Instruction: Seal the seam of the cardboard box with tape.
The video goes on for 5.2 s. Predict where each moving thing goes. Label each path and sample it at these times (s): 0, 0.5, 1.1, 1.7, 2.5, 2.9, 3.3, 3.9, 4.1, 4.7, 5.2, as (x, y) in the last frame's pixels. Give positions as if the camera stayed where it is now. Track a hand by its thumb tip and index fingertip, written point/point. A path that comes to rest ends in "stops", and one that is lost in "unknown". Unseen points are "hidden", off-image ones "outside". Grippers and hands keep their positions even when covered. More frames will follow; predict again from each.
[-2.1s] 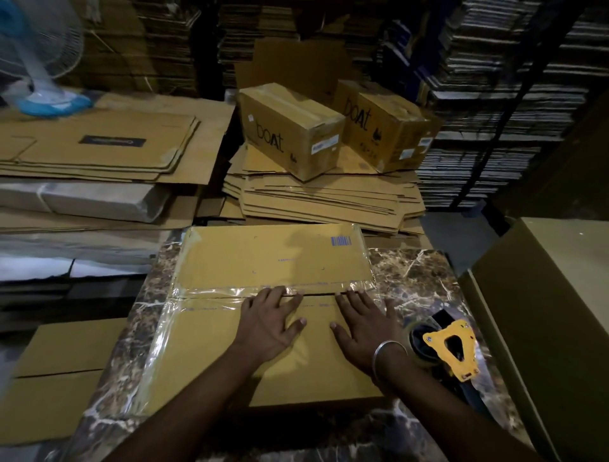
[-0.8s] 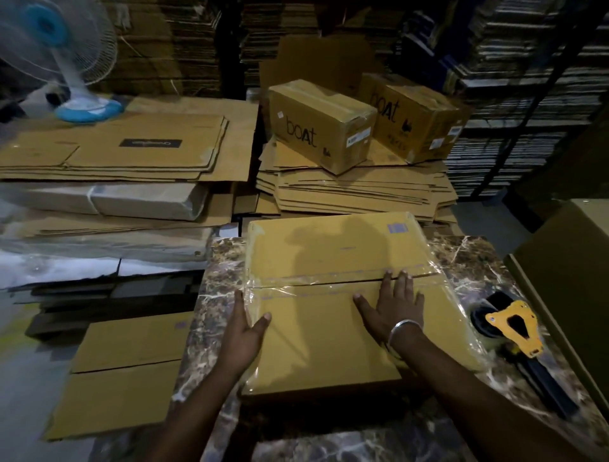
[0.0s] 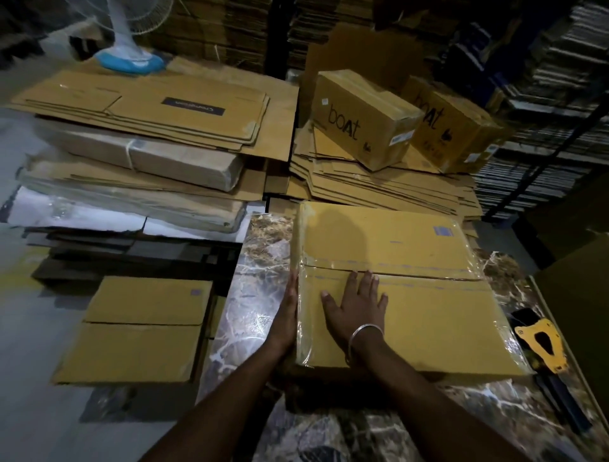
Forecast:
left hand: (298, 280)/(301, 269) (290, 340)/(294, 325) (300, 351)/(298, 324) (297, 358)/(291, 327) (300, 288)/(300, 279) (312, 272)/(300, 252) (316, 233)/(310, 221) (312, 210)/(304, 216) (308, 211)/(305, 212) (304, 212)/(299, 208) (307, 211)/(305, 206)
right hand: (326, 291)/(356, 269) (299, 366)/(306, 302) (306, 369)/(306, 302) (308, 345)/(307, 300) (312, 321)/(316, 293) (326, 308)/(330, 282) (341, 297)/(347, 274) stops

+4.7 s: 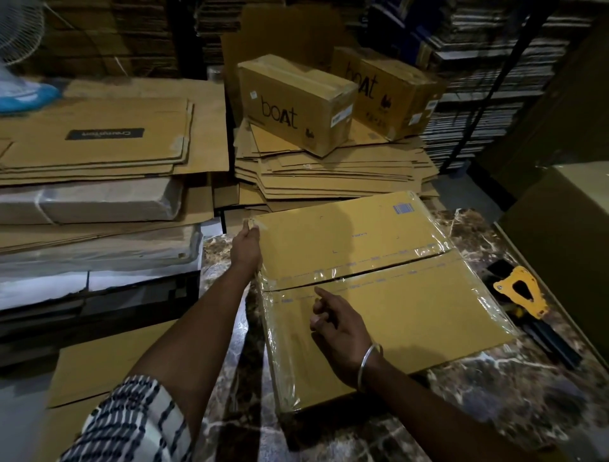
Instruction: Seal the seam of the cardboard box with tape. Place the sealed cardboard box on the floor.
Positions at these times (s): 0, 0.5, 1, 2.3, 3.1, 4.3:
taped yellow-brown cardboard box: (362, 284) (362, 283) (362, 286) (367, 312) (387, 310) outside
left hand: (254, 228)/(249, 224) (256, 227)/(254, 221) (262, 220)/(261, 223) (245, 368)/(249, 380) (329, 323)/(292, 307) outside/(584, 405)
right hand: (310, 319)/(311, 290) (311, 321)/(311, 291) (325, 322)/(321, 308) (360, 363)/(374, 316) (443, 320)/(476, 326) outside

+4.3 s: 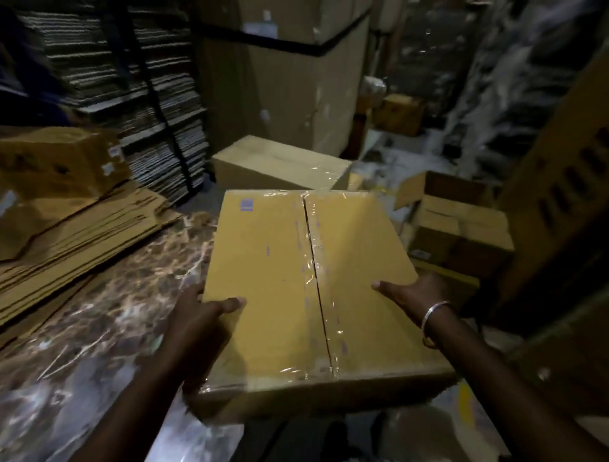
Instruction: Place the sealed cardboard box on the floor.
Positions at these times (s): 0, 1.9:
taped yellow-brown cardboard box: (316, 291) (378, 312)
left hand: (246, 302)/(231, 290) (344, 317)/(337, 304)
right hand: (371, 283)/(394, 287) (400, 333)/(411, 331)

